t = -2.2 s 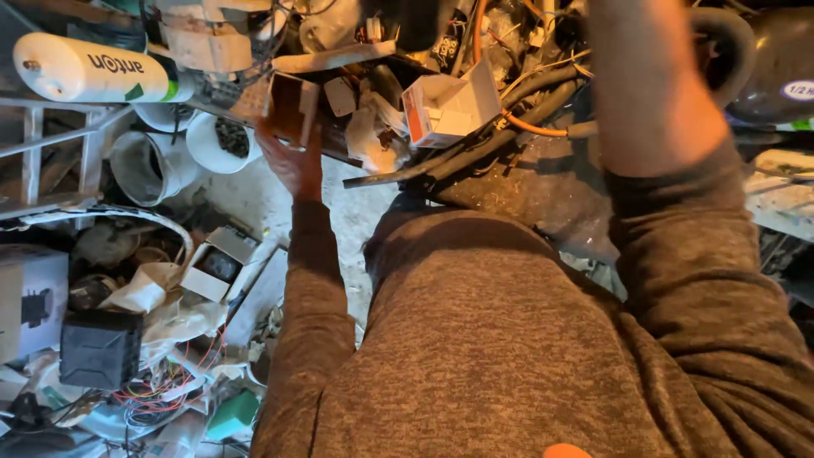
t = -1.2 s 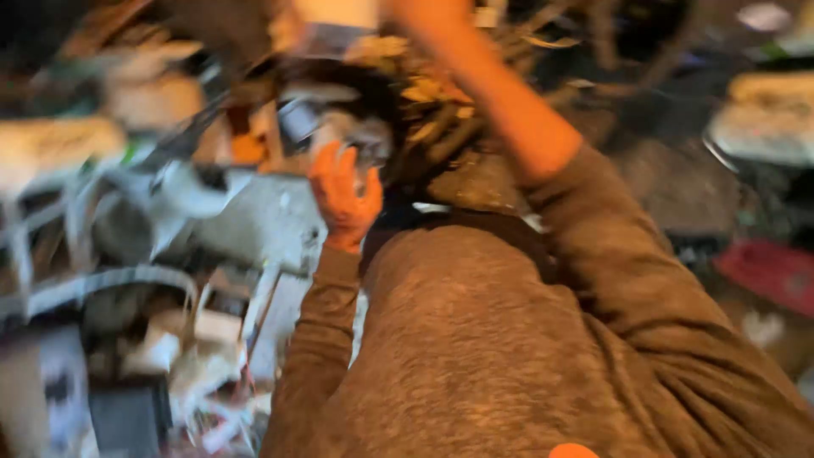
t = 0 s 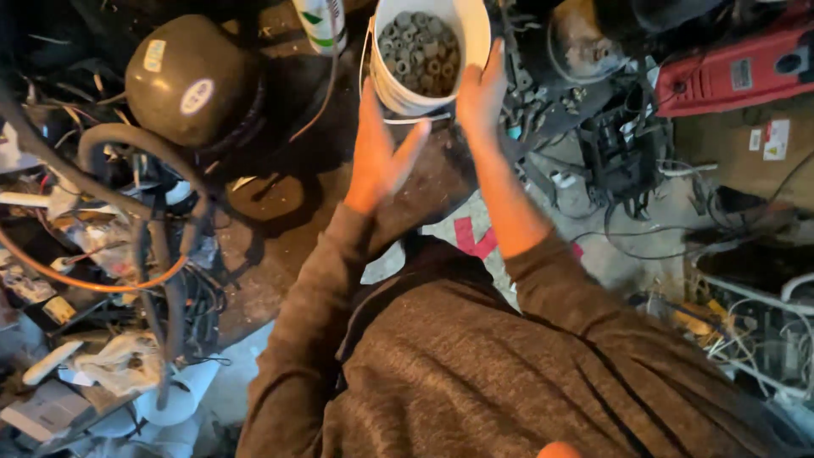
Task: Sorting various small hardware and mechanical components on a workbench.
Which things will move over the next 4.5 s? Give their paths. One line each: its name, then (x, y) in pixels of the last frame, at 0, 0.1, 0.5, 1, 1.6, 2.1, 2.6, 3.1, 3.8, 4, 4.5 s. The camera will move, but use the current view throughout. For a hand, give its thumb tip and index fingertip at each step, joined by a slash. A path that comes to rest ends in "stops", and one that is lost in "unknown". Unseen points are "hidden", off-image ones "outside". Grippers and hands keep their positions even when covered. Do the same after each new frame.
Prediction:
white plastic bucket of nuts: (430, 51) (451, 34) (442, 40) (423, 63) (388, 103) (359, 148) (406, 84) (422, 105) (382, 146) stops
small brass nut: hidden hidden hidden hidden hidden hidden hidden hidden hidden (371, 177) (383, 192)
left hand: (425, 134)/(374, 80) (433, 94)/(390, 45) (427, 143)/(398, 99) (422, 151)/(394, 98) (379, 150)/(330, 130) (361, 169)/(314, 159) (378, 115)/(346, 102) (375, 163)/(353, 140) (356, 159)/(356, 137) (344, 164)/(339, 159) (305, 210)/(294, 201)
right hand: (473, 66)/(496, 37) (481, 67)/(512, 42) (445, 40)/(445, 37) unknown

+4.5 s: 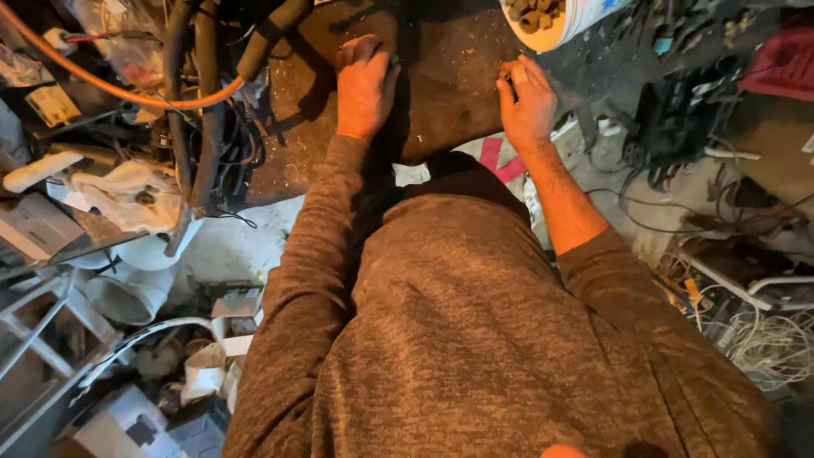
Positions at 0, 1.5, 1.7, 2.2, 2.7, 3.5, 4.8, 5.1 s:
small brass nut: (393, 61) (337, 13) stops
small brass nut: hidden hidden hidden (372, 73) (332, 28) stops
small brass nut: (506, 70) hidden hidden (453, 55) (460, 69) (426, 93) hidden (371, 40)
left hand: (395, 65)/(387, 47) (385, 126)/(370, 116) (395, 126)/(385, 118) (370, 73)/(372, 62) (337, 33)/(322, 19) (412, 119)/(401, 100) (375, 53)/(364, 25) (377, 60)/(363, 32)
right hand: (499, 80)/(506, 68) (470, 19)/outside (461, 20)/outside (383, 85)/(381, 56) (464, 79)/(471, 55) (428, 100)/(433, 82) (380, 10)/outside (374, 51)/(381, 4)

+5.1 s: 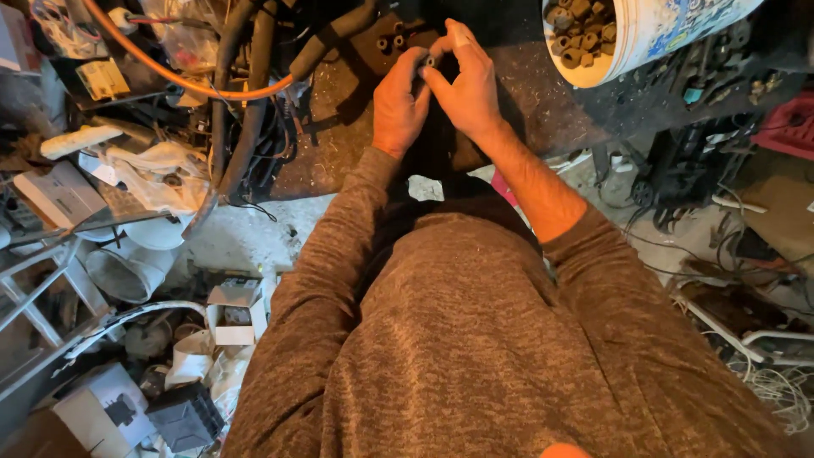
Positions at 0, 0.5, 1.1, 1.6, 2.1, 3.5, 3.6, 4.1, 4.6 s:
small brass nut: (430, 60) (411, 40) (391, 18) hidden hidden (393, 40) stops
small brass nut: hidden hidden hidden hidden hidden (473, 93) (456, 92) (385, 64) (389, 69)
small brass nut: hidden hidden hidden hidden hidden hidden hidden (506, 19) (433, 116)
left hand: (429, 78)/(420, 51) (396, 58)/(381, 38) (388, 38)/(375, 16) (384, 35)/(365, 14) (396, 50)/(384, 38) (481, 103)/(477, 90) (464, 102)/(458, 89) (388, 71)/(373, 69) (438, 137)/(426, 115)
right hand: (429, 69)/(444, 27) (448, 90)/(451, 68) (467, 105)/(470, 82) (466, 106)/(469, 83) (536, 56)/(568, 15) (513, 113)/(536, 74) (519, 119)/(538, 83) (496, 42)/(507, 23) (439, 113)/(446, 105)

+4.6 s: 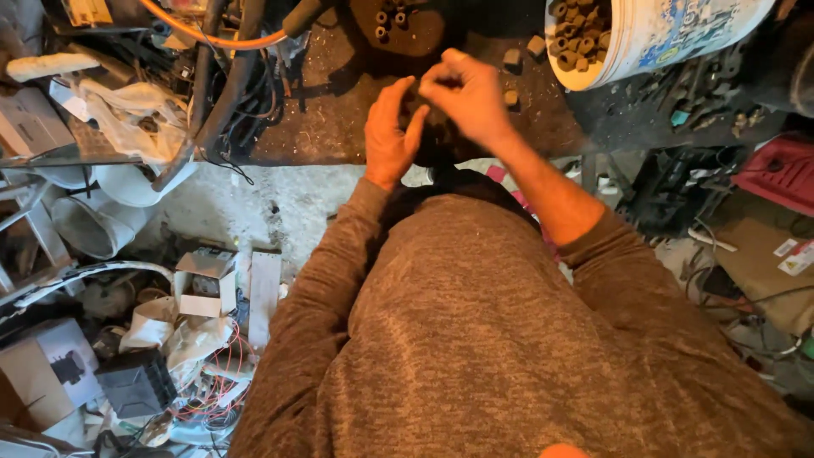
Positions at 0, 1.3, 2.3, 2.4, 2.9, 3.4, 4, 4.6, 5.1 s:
small brass nut: (421, 87) (382, 46) stops
large brass nut: (513, 59) (511, 56) outside outside (464, 10) stops
large brass nut: (537, 46) hidden hidden hidden hidden (509, 41) (471, 58) (476, 34) (480, 14)
left hand: (423, 107)/(412, 81) (412, 101)/(401, 90) (438, 134)/(443, 111) (437, 135)/(443, 111) (436, 134)/(442, 108) (456, 113)/(455, 88) (443, 88)/(452, 87) (457, 121)/(452, 114) (514, 103)/(513, 80)
right hand: (427, 82)/(435, 74) (501, 62)/(525, 53) (487, 14)/(500, 7) (475, 13)/(493, 12) (470, 20)/(487, 6) (509, 52)/(522, 28) (469, 72)/(473, 47) (494, 32)/(509, 14) (537, 119)/(538, 102)

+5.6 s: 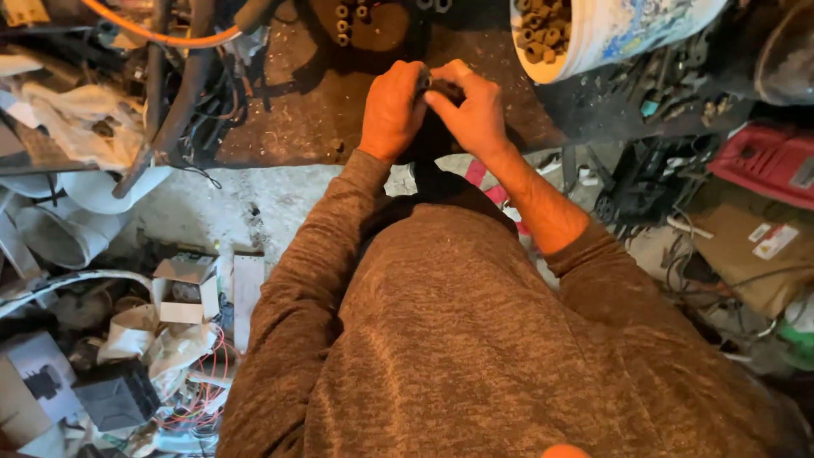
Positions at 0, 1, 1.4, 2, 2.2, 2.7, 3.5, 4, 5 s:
medium brass nut: (425, 81) (373, 3) stops
large brass nut: hidden hidden (516, 24) (464, 55) (423, 69) (421, 68) (435, 40) (438, 39) hidden
large brass nut: hidden hidden hidden (476, 66) (438, 79) (429, 85) (458, 7) (453, 1) (453, 1)
left hand: (426, 93)/(423, 72) (400, 115)/(394, 100) (515, 60)/(527, 31) (472, 68)/(459, 41) (435, 79)/(419, 67) (413, 76)/(411, 60) (427, 49)/(430, 27) (436, 46)/(435, 21) (483, 8)/(484, 2)
right hand: (432, 90)/(439, 77) (433, 78)/(437, 59) (481, 142)/(487, 130) (489, 96)/(494, 86) (456, 79)/(469, 75) (427, 92)/(440, 62) (460, 19)/outside (463, 55)/(477, 34) (492, 93)/(498, 74)

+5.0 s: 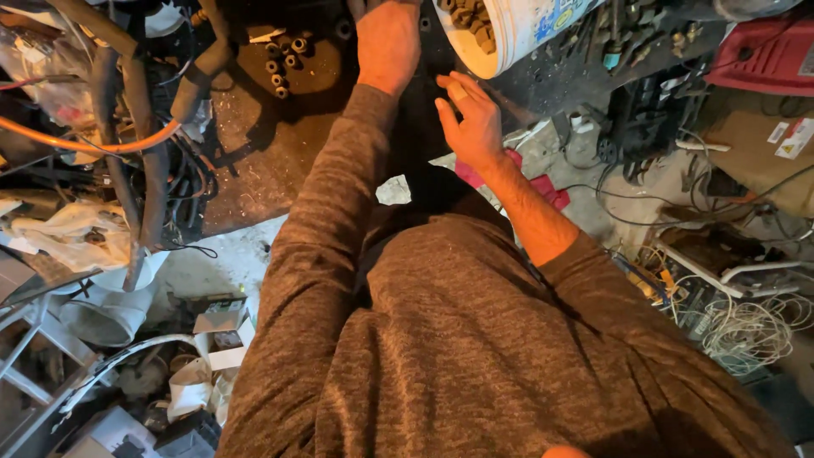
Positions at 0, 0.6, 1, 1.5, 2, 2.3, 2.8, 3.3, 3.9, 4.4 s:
small brass nut: hidden (366, 105) (314, 105) (306, 80) (295, 78) stops
left hand: (412, 15)/(411, 7) (359, 118)/(367, 110) (300, 144)/(317, 144) (287, 147)/(280, 138) (282, 109)/(253, 81) (288, 103)/(265, 75) (294, 109)/(266, 83) (294, 111)/(270, 86) (443, 70)/(433, 40) (438, 56)/(432, 47)
right hand: (441, 101)/(442, 82) (371, 112)/(366, 92) (308, 120)/(306, 107) (295, 94)/(304, 76) (300, 93)/(305, 76) (300, 87)/(302, 71) (305, 86)/(297, 68) (316, 99)/(292, 77) (444, 147)/(445, 137) (456, 120)/(456, 105)

